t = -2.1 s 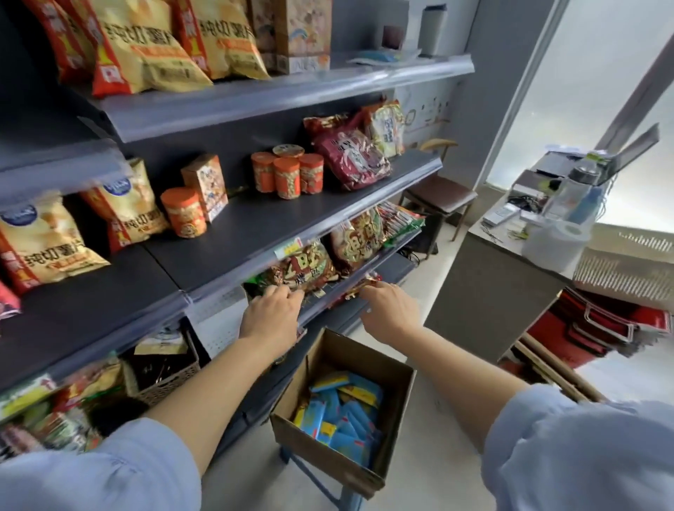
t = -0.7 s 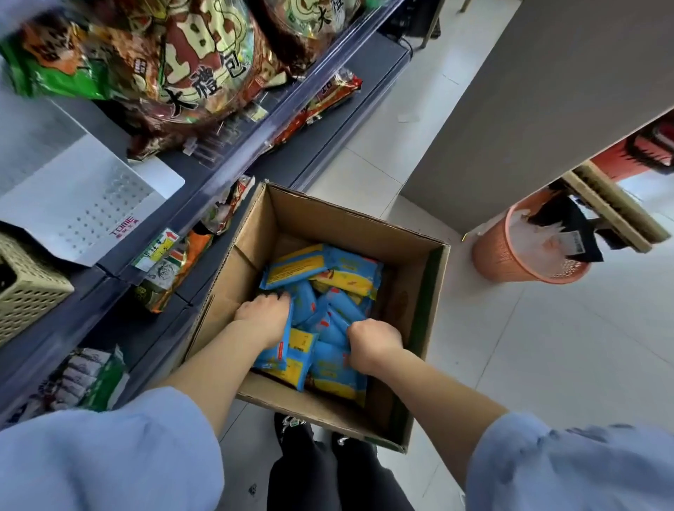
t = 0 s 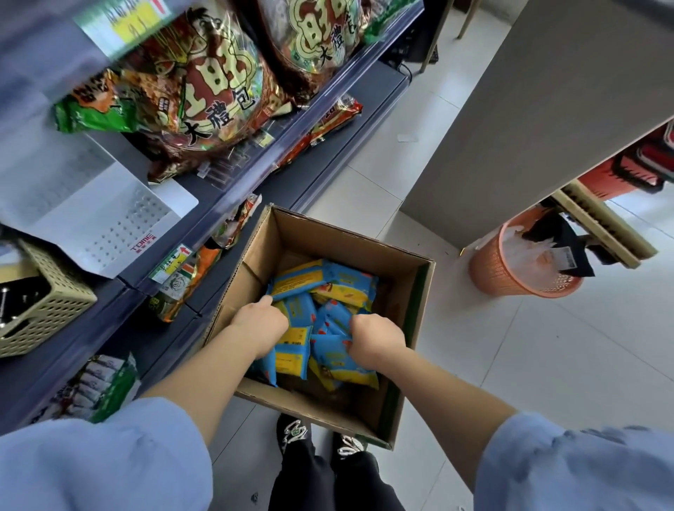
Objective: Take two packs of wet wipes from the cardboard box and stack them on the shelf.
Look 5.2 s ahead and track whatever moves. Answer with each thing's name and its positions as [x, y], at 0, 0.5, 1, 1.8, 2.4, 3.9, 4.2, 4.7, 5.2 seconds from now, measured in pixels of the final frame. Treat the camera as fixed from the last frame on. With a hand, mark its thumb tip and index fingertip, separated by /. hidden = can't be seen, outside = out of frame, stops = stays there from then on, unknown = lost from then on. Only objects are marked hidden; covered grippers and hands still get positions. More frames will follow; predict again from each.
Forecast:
blue and yellow wet wipes pack: [265, 363] [276, 310] [30, 285] hidden hidden hidden hidden hidden hidden
blue and yellow wet wipes pack: [343, 360] [323, 287] [142, 166] hidden hidden hidden hidden hidden hidden
left hand: [261, 337]/[267, 332] [243, 303]/[250, 286] outside unknown
right hand: [348, 337]/[355, 336] [346, 276]/[344, 263] [209, 112]/[229, 100] unknown

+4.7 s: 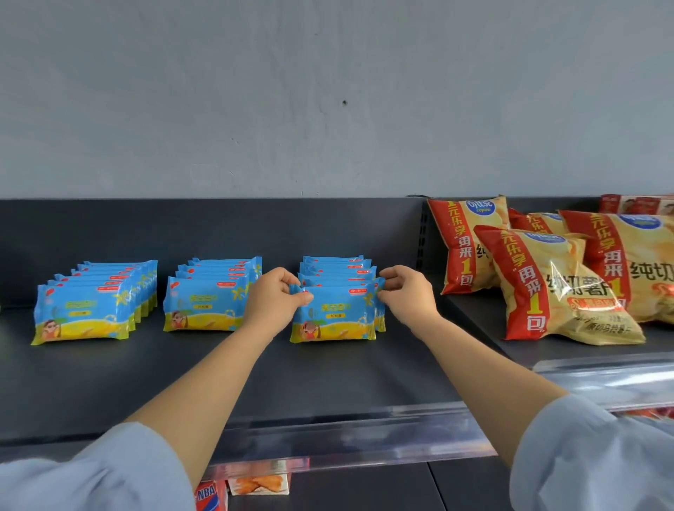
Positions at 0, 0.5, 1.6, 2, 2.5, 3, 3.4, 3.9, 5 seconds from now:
left hand: [310, 294]/[298, 286] [315, 308]/[306, 275] [320, 316]/[312, 269] [348, 336]/[344, 293] [501, 496]/[490, 415] outside outside outside outside
right hand: [381, 289]/[383, 271] [381, 290]/[385, 274] [395, 314]/[400, 280] [439, 343]/[444, 301] outside outside outside outside outside

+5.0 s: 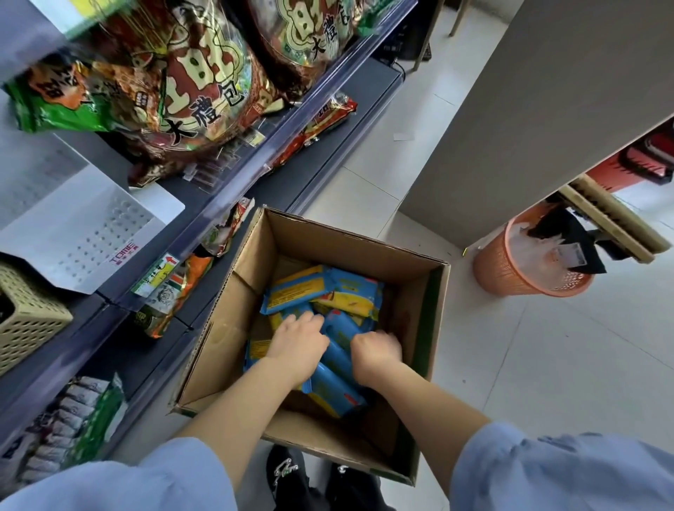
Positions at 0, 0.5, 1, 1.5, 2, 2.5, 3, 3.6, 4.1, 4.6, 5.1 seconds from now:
blue and yellow wet wipes pack: [332, 388] [332, 375] [228, 337] hidden hidden hidden hidden hidden hidden hidden hidden
blue and yellow wet wipes pack: [341, 332] [347, 328] [329, 275] [20, 136] hidden hidden hidden hidden hidden hidden hidden
left hand: [312, 349]/[321, 334] [318, 344]/[319, 339] [200, 268]/[209, 262] unknown
right hand: [362, 357]/[361, 348] [361, 321]/[356, 310] [342, 249]/[341, 234] [29, 19]/outside unknown

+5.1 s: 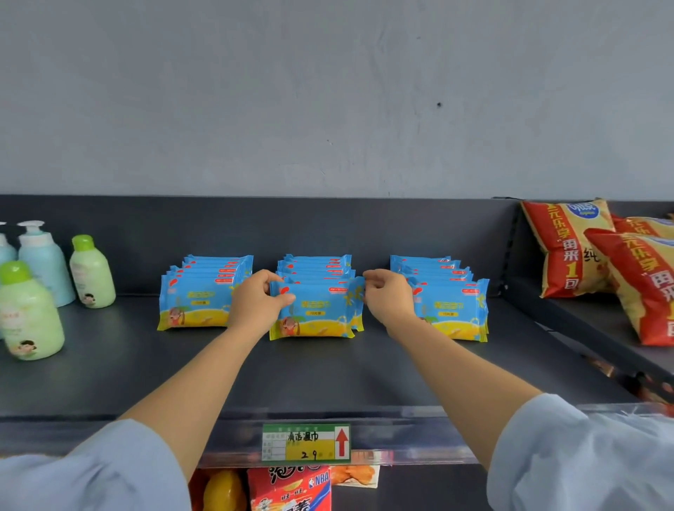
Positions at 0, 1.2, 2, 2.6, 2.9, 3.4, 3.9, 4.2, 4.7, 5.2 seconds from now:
left hand: [291, 293]/[281, 280] [308, 311]/[300, 263] [452, 342]/[456, 309] outside outside outside outside outside outside outside
right hand: [375, 290]/[366, 273] [365, 292]/[367, 264] [576, 378]/[582, 343] outside unknown

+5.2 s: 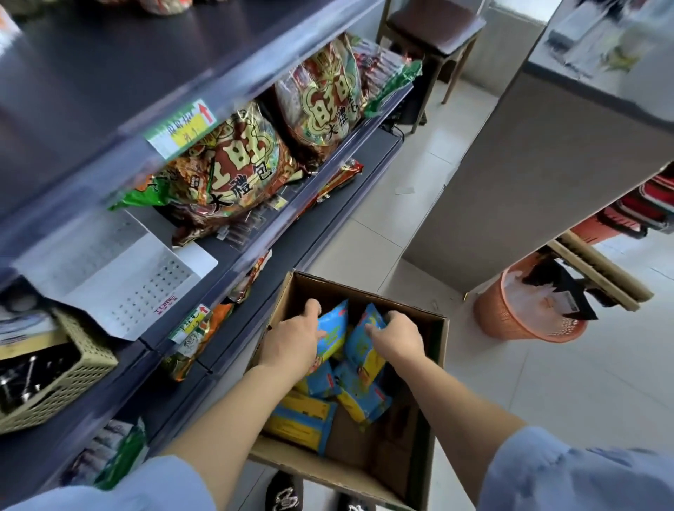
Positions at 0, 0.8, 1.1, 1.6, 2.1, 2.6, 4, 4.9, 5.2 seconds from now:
blue and yellow wet wipes pack: [329, 335] [58, 294] hidden hidden hidden hidden hidden hidden hidden
blue and yellow wet wipes pack: [365, 346] [224, 298] outside hidden hidden hidden hidden hidden hidden
left hand: [325, 324]/[317, 310] outside unknown
right hand: [368, 323]/[383, 318] [232, 255]/[221, 193] outside unknown

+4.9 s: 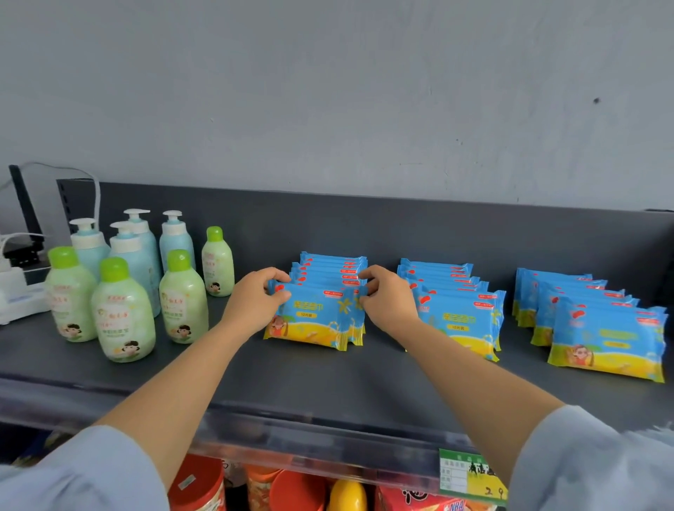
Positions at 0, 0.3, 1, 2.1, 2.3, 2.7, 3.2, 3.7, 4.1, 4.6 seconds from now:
left hand: [285, 290]/[288, 277] [293, 310]/[291, 277] [305, 336]/[293, 267] [455, 339]/[457, 300] [554, 379]/[552, 332] outside unknown
right hand: [367, 297]/[360, 274] [368, 293]/[360, 274] [364, 291]/[363, 269] [534, 353]/[538, 323] outside/[670, 373] outside unknown

